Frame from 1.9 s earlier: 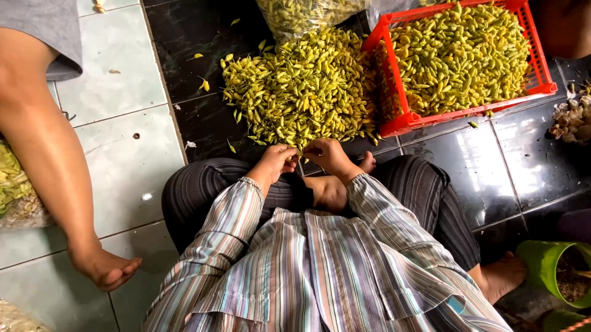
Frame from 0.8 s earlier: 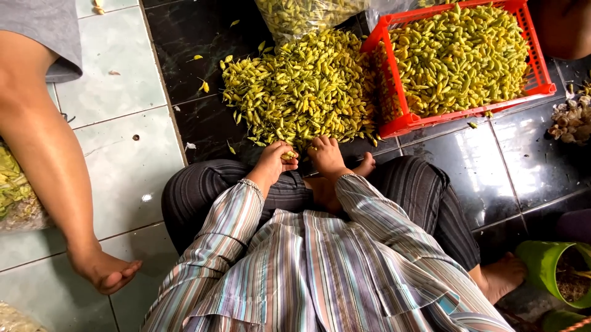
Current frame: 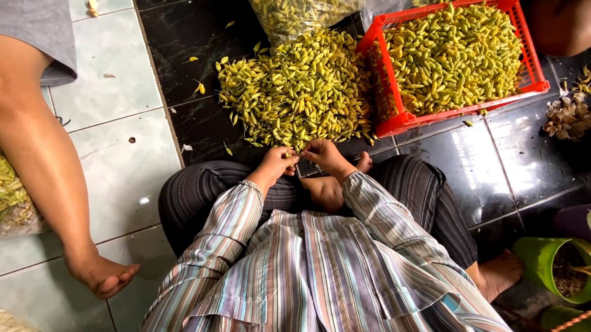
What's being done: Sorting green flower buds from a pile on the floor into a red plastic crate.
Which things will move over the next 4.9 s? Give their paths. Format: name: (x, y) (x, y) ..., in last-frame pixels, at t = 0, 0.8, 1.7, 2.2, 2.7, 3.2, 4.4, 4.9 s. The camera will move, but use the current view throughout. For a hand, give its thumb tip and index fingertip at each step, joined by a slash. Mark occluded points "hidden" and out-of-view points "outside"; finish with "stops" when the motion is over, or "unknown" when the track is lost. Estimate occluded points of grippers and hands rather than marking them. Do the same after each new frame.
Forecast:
handful of green buds: (290, 154) (289, 162) (290, 166) (288, 165) (284, 161) (285, 161) (291, 156) (286, 159)
left hand: (300, 158)/(298, 154) (294, 153)/(293, 152) (300, 155)/(299, 152) (297, 153)/(295, 154) (290, 147)/(290, 149) (288, 149)/(288, 154) (300, 156)/(298, 159) (294, 146)/(294, 150)
right hand: (303, 156)/(304, 155) (310, 149)/(317, 146) (304, 155)/(308, 155) (306, 151)/(308, 152) (306, 153)/(314, 149) (319, 147)/(321, 146) (303, 148)/(306, 148) (336, 151)/(335, 150)

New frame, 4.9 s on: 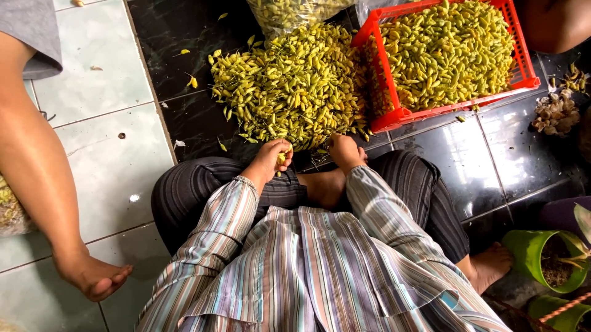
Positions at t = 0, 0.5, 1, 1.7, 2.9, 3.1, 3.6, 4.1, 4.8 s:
handful of green buds: (282, 157) (271, 147) (267, 146) (274, 151) (279, 155) (281, 156) (281, 154) (282, 152) (277, 145)
left hand: (290, 143)/(290, 147) (272, 132)/(275, 137) (265, 132)/(270, 135) (272, 133)/(278, 142) (283, 140)/(285, 144) stops
right hand: (332, 148)/(331, 148) (325, 147)/(326, 143) (290, 160)/(289, 156) (297, 129)/(292, 126) (308, 148)/(307, 146) (304, 149)/(306, 145) (300, 151)/(301, 144) (296, 150)/(299, 148) (297, 144)/(302, 144)

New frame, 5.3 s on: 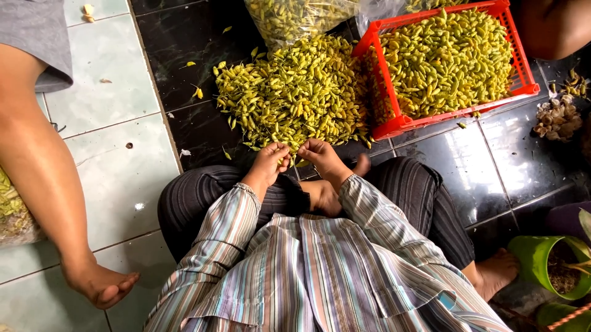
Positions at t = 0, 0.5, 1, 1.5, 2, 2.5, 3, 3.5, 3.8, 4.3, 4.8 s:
left hand: (289, 147)/(287, 147) (288, 149)/(286, 152) (286, 152)/(287, 151) (294, 153)/(289, 156) (291, 151)/(287, 155) (277, 145)/(280, 149) (285, 152)/(288, 152) (296, 157)/(296, 155) (296, 159)/(293, 160) (294, 153)/(293, 157) (291, 155)/(293, 152)
right hand: (297, 151)/(300, 154) (296, 155)/(295, 152) (303, 142)/(306, 146) (299, 153)/(297, 149) (297, 159)/(298, 157) (323, 156)/(322, 157) (312, 161)/(311, 156) (295, 155)/(296, 151) (297, 151)/(300, 153) (314, 159)/(312, 156) (305, 159)/(307, 155)

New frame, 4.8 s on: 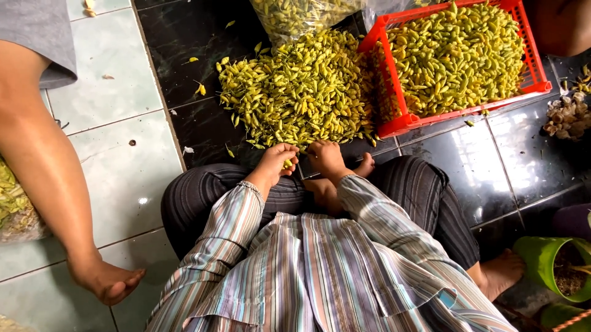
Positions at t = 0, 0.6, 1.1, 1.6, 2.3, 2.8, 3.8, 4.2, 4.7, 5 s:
left hand: (294, 152)/(296, 150) (299, 160)/(297, 160) (297, 162)/(299, 162) (299, 161)/(299, 161) (293, 154)/(295, 152) (300, 157)/(297, 157) (297, 155)/(296, 157) (294, 153)/(295, 152) (295, 155)/(296, 154) (298, 155)/(299, 155)
right hand: (308, 156)/(311, 152) (308, 162)/(309, 161) (307, 164)/(310, 162) (307, 162)/(309, 165) (320, 150)/(317, 149) (302, 161)/(305, 155) (304, 154)/(306, 155) (330, 153)/(330, 151) (317, 158)/(323, 154) (311, 156)/(312, 150)

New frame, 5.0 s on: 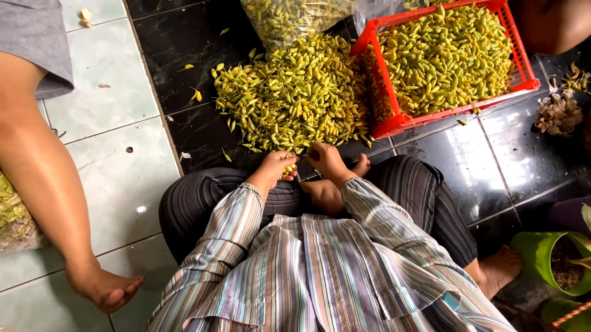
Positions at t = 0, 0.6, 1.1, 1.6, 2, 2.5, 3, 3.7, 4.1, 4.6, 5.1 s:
handful of green buds: (289, 170) (285, 170) (287, 167) (283, 159) (264, 155) (274, 156) (275, 158) (278, 163) (284, 166) stops
left hand: (295, 159)/(297, 158) (292, 158)/(293, 157) (294, 157)/(292, 158) (289, 149)/(289, 147) (265, 141)/(267, 141) (274, 144)/(276, 145) (279, 142)/(277, 144) (282, 151)/(282, 147) (292, 157)/(290, 152) (293, 157)/(291, 157) (294, 151)/(293, 152)
right hand: (308, 159)/(310, 153) (299, 165)/(299, 157) (300, 162)/(302, 159) (309, 161)/(307, 152) (276, 165)/(277, 166) (287, 155)/(287, 148) (325, 148)/(328, 146) (301, 152)/(305, 151) (299, 152)/(300, 151) (306, 151)/(310, 152) (316, 172)/(322, 171)

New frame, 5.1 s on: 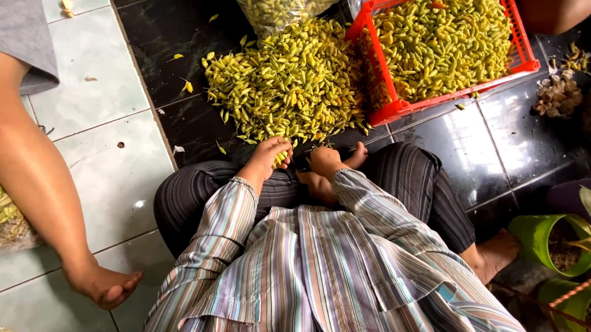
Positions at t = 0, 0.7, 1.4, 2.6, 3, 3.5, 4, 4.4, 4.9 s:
handful of green buds: (281, 158) (283, 162) (262, 162) (283, 161) stops
left hand: (290, 144)/(288, 144) (295, 153)/(291, 154) (271, 150)/(275, 148) (291, 150)/(289, 151) (288, 147)/(287, 147) (290, 151)/(293, 145) (288, 150)/(292, 143) (295, 152)/(292, 147) (292, 145)/(290, 148)
right hand: (313, 163)/(319, 162) (304, 150)/(313, 156) (326, 137)/(330, 138) (292, 148)/(298, 146) (310, 141)/(316, 136) (314, 114)/(320, 109) (324, 121)/(326, 116) (295, 143)/(298, 145) (295, 141)/(303, 144)

